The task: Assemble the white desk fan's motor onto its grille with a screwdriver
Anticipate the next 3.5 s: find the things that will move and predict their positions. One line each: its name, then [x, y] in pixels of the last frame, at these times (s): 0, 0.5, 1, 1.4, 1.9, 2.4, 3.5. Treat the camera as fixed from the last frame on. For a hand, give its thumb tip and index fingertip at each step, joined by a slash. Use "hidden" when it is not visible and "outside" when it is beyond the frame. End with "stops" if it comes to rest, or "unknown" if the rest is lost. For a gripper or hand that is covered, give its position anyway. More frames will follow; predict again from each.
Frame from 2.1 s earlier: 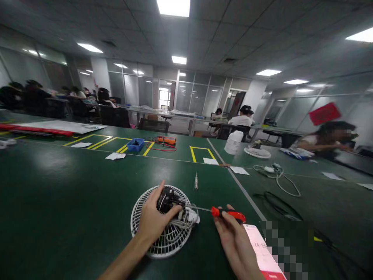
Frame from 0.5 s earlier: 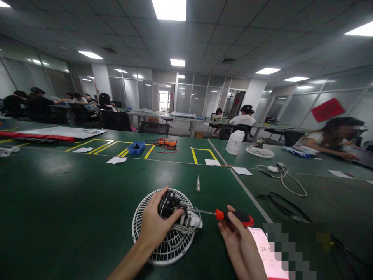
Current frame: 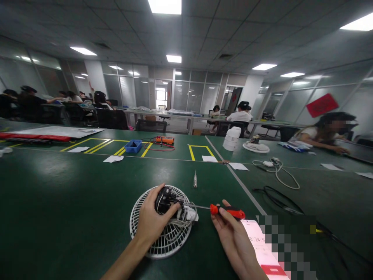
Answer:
right hand: [219, 207]/[224, 200] [225, 202]/[225, 201] [222, 208]/[227, 202] [224, 207]/[227, 200] [226, 203]/[228, 204] [224, 211]/[229, 203] [229, 206]/[232, 205]

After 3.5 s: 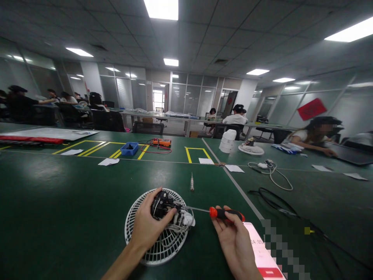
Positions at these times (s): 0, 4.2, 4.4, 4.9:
white fan grille with black motor: [157, 225] [49, 248] [58, 238] [58, 238]
red and black screwdriver: [218, 213] [209, 241] [209, 240] [210, 244]
left hand: [172, 207]/[162, 188] [85, 207]/[88, 204] [123, 215]/[127, 213] [185, 224]/[188, 227]
right hand: [225, 209]/[228, 208] [201, 224]/[200, 209] stops

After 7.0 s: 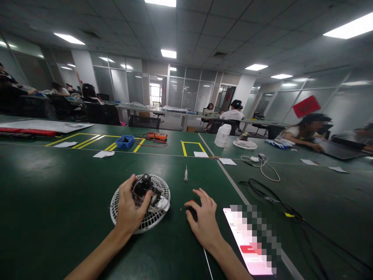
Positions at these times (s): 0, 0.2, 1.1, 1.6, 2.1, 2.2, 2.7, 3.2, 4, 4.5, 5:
white fan grille with black motor: [140, 203] [153, 203] [156, 205] stops
left hand: [149, 191]/[132, 174] [161, 193]/[147, 175] [166, 199]/[149, 183] [166, 209]/[155, 198] [178, 222]/[188, 218] [178, 223]/[188, 218] [172, 221]/[183, 218] [168, 220]/[178, 216] [180, 224]/[188, 222] [179, 222]/[185, 221] [173, 216]/[179, 216]
right hand: [190, 210]/[184, 207] [189, 211]/[184, 206] [189, 212]/[185, 209] [196, 204]/[195, 207] [186, 218]/[184, 218] [186, 217]/[185, 218] [193, 213]/[192, 214] [181, 236]/[183, 233] [184, 222]/[185, 223] [183, 222]/[184, 224] [197, 206]/[197, 199]

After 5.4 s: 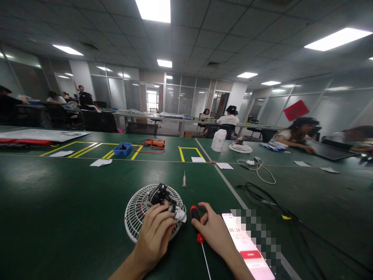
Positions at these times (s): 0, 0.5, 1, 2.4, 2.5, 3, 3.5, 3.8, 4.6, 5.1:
white fan grille with black motor: [155, 215] [155, 215] [155, 214] [155, 216] [155, 216] [153, 221] stops
red and black screwdriver: [200, 235] [197, 217] [206, 206] [212, 205] [211, 205] [210, 206] [210, 206] [209, 205] [206, 206] [206, 204]
left hand: [169, 223]/[176, 222] [165, 219]/[171, 217] [158, 215]/[163, 213] [166, 201]/[158, 183] [167, 200]/[159, 183] [167, 201]/[158, 184] [167, 201]/[160, 186] [167, 202]/[161, 186] [166, 202]/[155, 185] [166, 203]/[156, 186]
right hand: [194, 219]/[196, 206] [208, 207]/[203, 197] [216, 202]/[215, 199] [217, 201]/[220, 204] [216, 201]/[220, 204] [216, 202]/[219, 204] [216, 202]/[220, 204] [215, 201]/[219, 204] [210, 199]/[216, 198] [214, 199]/[218, 196]

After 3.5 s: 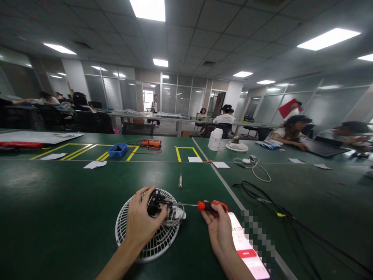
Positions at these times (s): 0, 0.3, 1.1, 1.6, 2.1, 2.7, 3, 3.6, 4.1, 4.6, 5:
right hand: [212, 202]/[216, 204] [211, 201]/[215, 204] [205, 199]/[212, 198] [209, 199]/[214, 196] [211, 200]/[214, 195] [209, 199]/[214, 195] [211, 200]/[215, 195] [210, 200]/[214, 196] [209, 199]/[214, 195] [207, 200]/[212, 197] [207, 202]/[210, 200]

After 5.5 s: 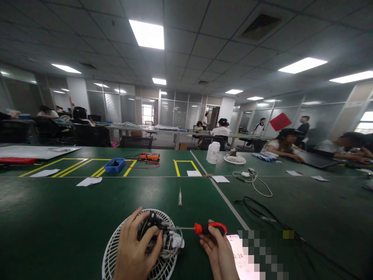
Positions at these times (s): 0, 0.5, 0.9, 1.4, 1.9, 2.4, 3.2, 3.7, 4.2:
left hand: [157, 232]/[158, 228] [158, 232]/[158, 226] [159, 231]/[158, 228] [156, 235]/[158, 230] [157, 233]/[158, 229] [157, 231]/[158, 229] [154, 234]/[162, 225] stops
right hand: [209, 223]/[211, 223] [211, 224]/[210, 222] [206, 222]/[210, 231] [207, 223]/[210, 230] [207, 222]/[210, 230] [207, 225]/[210, 221] stops

